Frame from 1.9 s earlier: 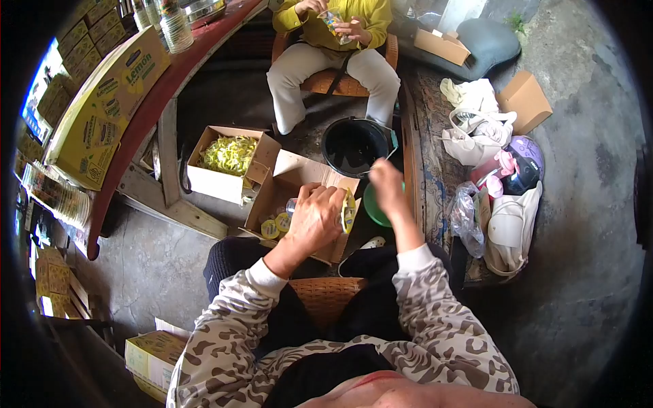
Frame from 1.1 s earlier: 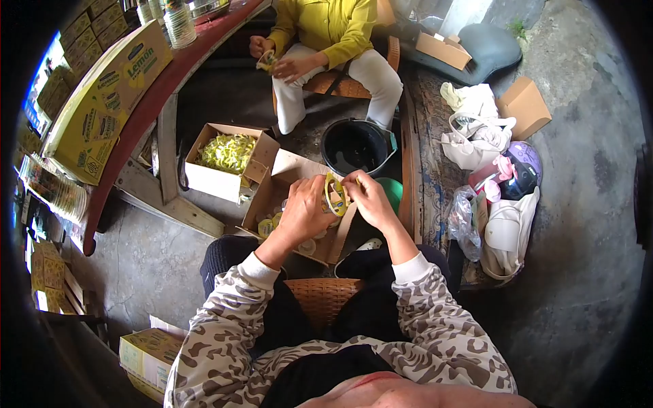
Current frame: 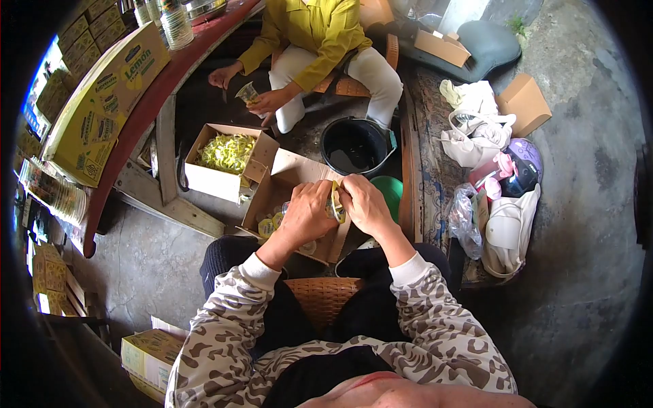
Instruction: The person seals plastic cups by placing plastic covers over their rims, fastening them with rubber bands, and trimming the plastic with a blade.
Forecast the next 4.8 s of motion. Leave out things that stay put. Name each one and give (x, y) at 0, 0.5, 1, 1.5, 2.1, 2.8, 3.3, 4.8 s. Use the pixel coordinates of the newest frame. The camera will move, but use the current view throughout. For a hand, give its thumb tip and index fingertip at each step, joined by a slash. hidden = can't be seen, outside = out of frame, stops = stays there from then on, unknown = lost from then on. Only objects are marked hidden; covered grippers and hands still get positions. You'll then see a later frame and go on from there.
left hand: (336, 216)/(330, 191) (339, 228)/(327, 198) (342, 226)/(330, 202) (346, 221)/(334, 197) (343, 226)/(336, 194) (339, 225)/(334, 196) (340, 223)/(335, 194) (344, 227)/(336, 198)

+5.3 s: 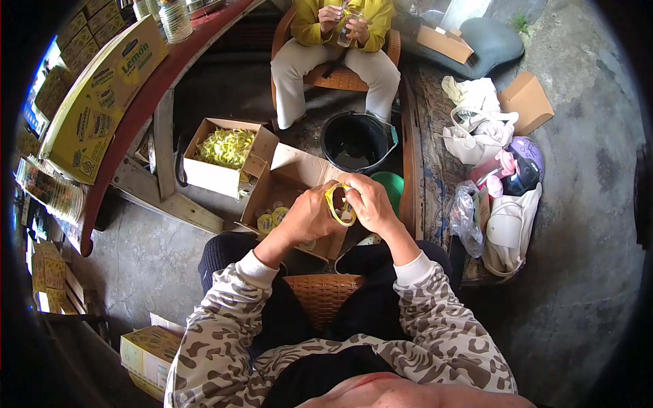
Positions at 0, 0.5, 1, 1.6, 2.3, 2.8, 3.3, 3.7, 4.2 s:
yellow printed film lid: (342, 205) (343, 206) (344, 205) (347, 203) (353, 201) (346, 201) (342, 194) stops
left hand: (345, 224)/(339, 197) (345, 222)/(339, 194) (346, 223)/(340, 191) (350, 216)/(341, 186) (354, 211)/(346, 189) (347, 213)/(340, 185) (344, 205)/(334, 180) (344, 201)/(332, 178) (339, 202)/(333, 181)
right hand: (344, 192)/(347, 187) (345, 189)/(350, 189) (343, 190)/(350, 188) (352, 179)/(352, 186) (361, 172)/(358, 182) (383, 164)/(373, 169) (371, 169)/(357, 162) (365, 173)/(354, 179) (338, 191)/(354, 189)

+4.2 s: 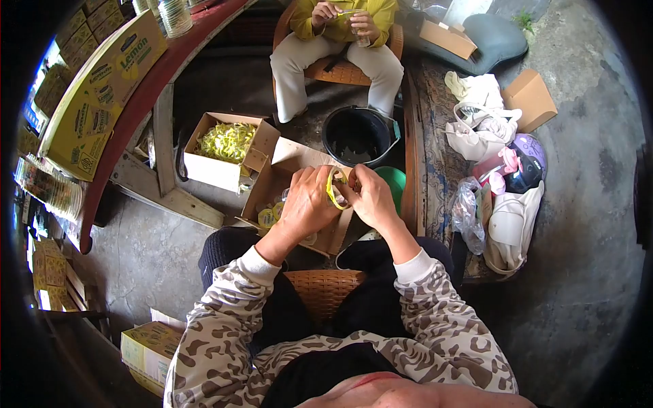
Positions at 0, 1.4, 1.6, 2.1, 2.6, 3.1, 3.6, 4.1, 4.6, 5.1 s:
clear plastic cup with yellow rim: (334, 190) (343, 194) (345, 194) (345, 205) (343, 198) (347, 196) (351, 217) (320, 180) (325, 178) (319, 175)
yellow printed film lid: (340, 189) (351, 191) (352, 188) (353, 182) (357, 172) (366, 172) (405, 159) (372, 166) (377, 180) (300, 163)
left hand: (341, 198)/(335, 176) (350, 203)/(342, 176) (349, 211)/(343, 180) (351, 228)/(349, 197) (357, 203)/(347, 187) (357, 198)/(353, 181) (357, 216)/(354, 197) (341, 194)/(324, 157) (340, 191)/(326, 160) (332, 191)/(317, 157)
right hand: (340, 186)/(356, 184) (359, 168)/(357, 177) (363, 167)/(364, 175) (351, 178)/(358, 181) (360, 165)/(358, 176) (371, 163)/(365, 174) (410, 153)/(401, 158) (373, 159)/(364, 153) (373, 164)/(375, 172) (338, 172)/(331, 164)

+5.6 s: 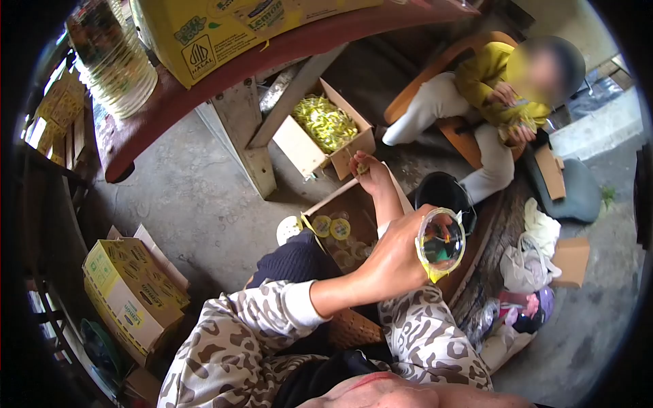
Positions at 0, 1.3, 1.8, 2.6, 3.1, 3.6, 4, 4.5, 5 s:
clear plastic cup with yellow rim: (440, 242) (439, 231) (441, 237) (454, 235) (456, 237) (451, 236) (448, 238) (441, 240) (436, 244)
small metal blade: hidden hidden hidden hidden hidden (479, 261) (472, 253) (459, 257) (460, 261)
left hand: (450, 261)/(450, 224) (448, 245)/(443, 216) (451, 253)/(444, 226) (454, 253)/(458, 214) (457, 255)/(461, 214) (452, 252)/(454, 218) (449, 254)/(451, 226) (444, 256)/(446, 234) (441, 260)/(440, 241)
right hand: (360, 157)/(359, 154) (423, 215)/(420, 205) (506, 286)/(506, 281) (477, 311)/(480, 310) (484, 305)/(486, 305) (478, 262)/(482, 262) (470, 272)/(477, 267) (460, 277)/(466, 272) (462, 281)/(466, 276)

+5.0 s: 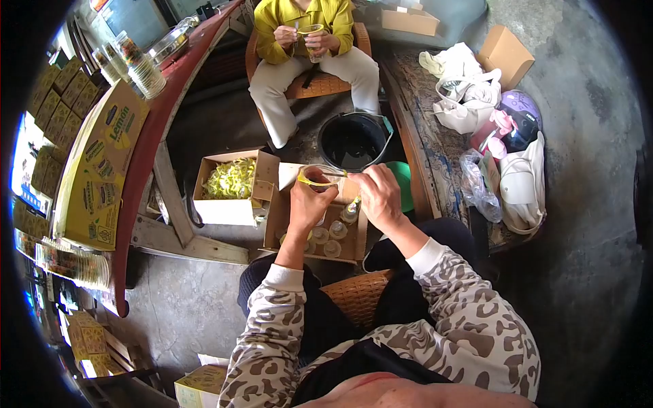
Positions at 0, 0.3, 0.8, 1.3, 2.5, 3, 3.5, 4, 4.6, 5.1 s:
clear plastic cup with yellow rim: (317, 182) (320, 188) (316, 187) (318, 202) (340, 188) (349, 199) (346, 194) (349, 200) (344, 207) (350, 206)
small metal blade: (336, 174) (338, 172) (333, 183) (336, 182) (358, 158) (362, 156) (361, 159) (349, 167) (347, 171) (348, 173)
left hand: (333, 187)/(321, 176) (337, 190)/(326, 176) (329, 193)/(313, 177) (338, 202)/(331, 189) (355, 202)/(330, 166) (355, 199)/(341, 171) (352, 200)/(344, 191) (353, 199)/(344, 195) (346, 199)/(336, 198) (352, 201)/(342, 198)
right hand: (360, 183)/(354, 177) (360, 181)/(356, 176) (354, 189)/(349, 183) (357, 188)/(351, 183) (364, 173)/(363, 171) (366, 171)/(366, 169) (364, 172)/(365, 169) (362, 178)/(361, 171) (363, 181)/(363, 175) (361, 181)/(363, 176)

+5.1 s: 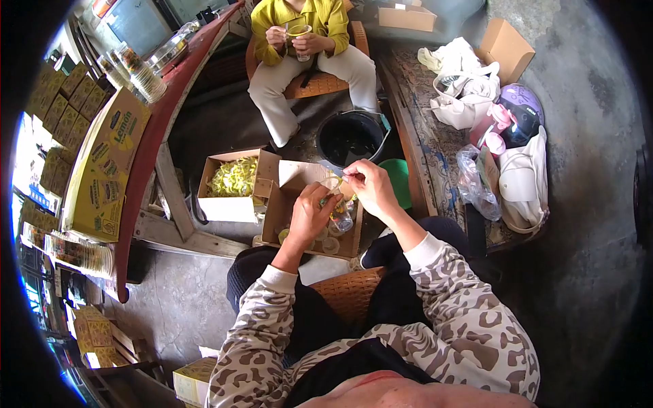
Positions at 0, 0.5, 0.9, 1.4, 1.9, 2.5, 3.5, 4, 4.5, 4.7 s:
clear plastic cup with yellow rim: (336, 202) (328, 198) (322, 192) (324, 193) (326, 196) (326, 193) (329, 193) stops
small metal blade: (334, 169) (331, 166) (324, 175) (322, 175) (321, 176) (324, 172) (328, 172) (330, 172) (330, 180) (333, 177)
left hand: (337, 197)/(329, 195) (322, 189)/(318, 189) (323, 189)/(317, 188) (325, 191)/(321, 187) (328, 196)/(326, 192) (327, 190)/(326, 185) (333, 192)/(329, 194) (332, 193)/(330, 191) (328, 191)/(327, 187) (332, 194)/(331, 193)
right hand: (347, 178)/(348, 172) (346, 177)/(346, 171) (338, 186)/(339, 182) (339, 188)/(337, 183) (336, 191)/(333, 184) (339, 189)/(337, 184) (341, 187)/(340, 182) stops

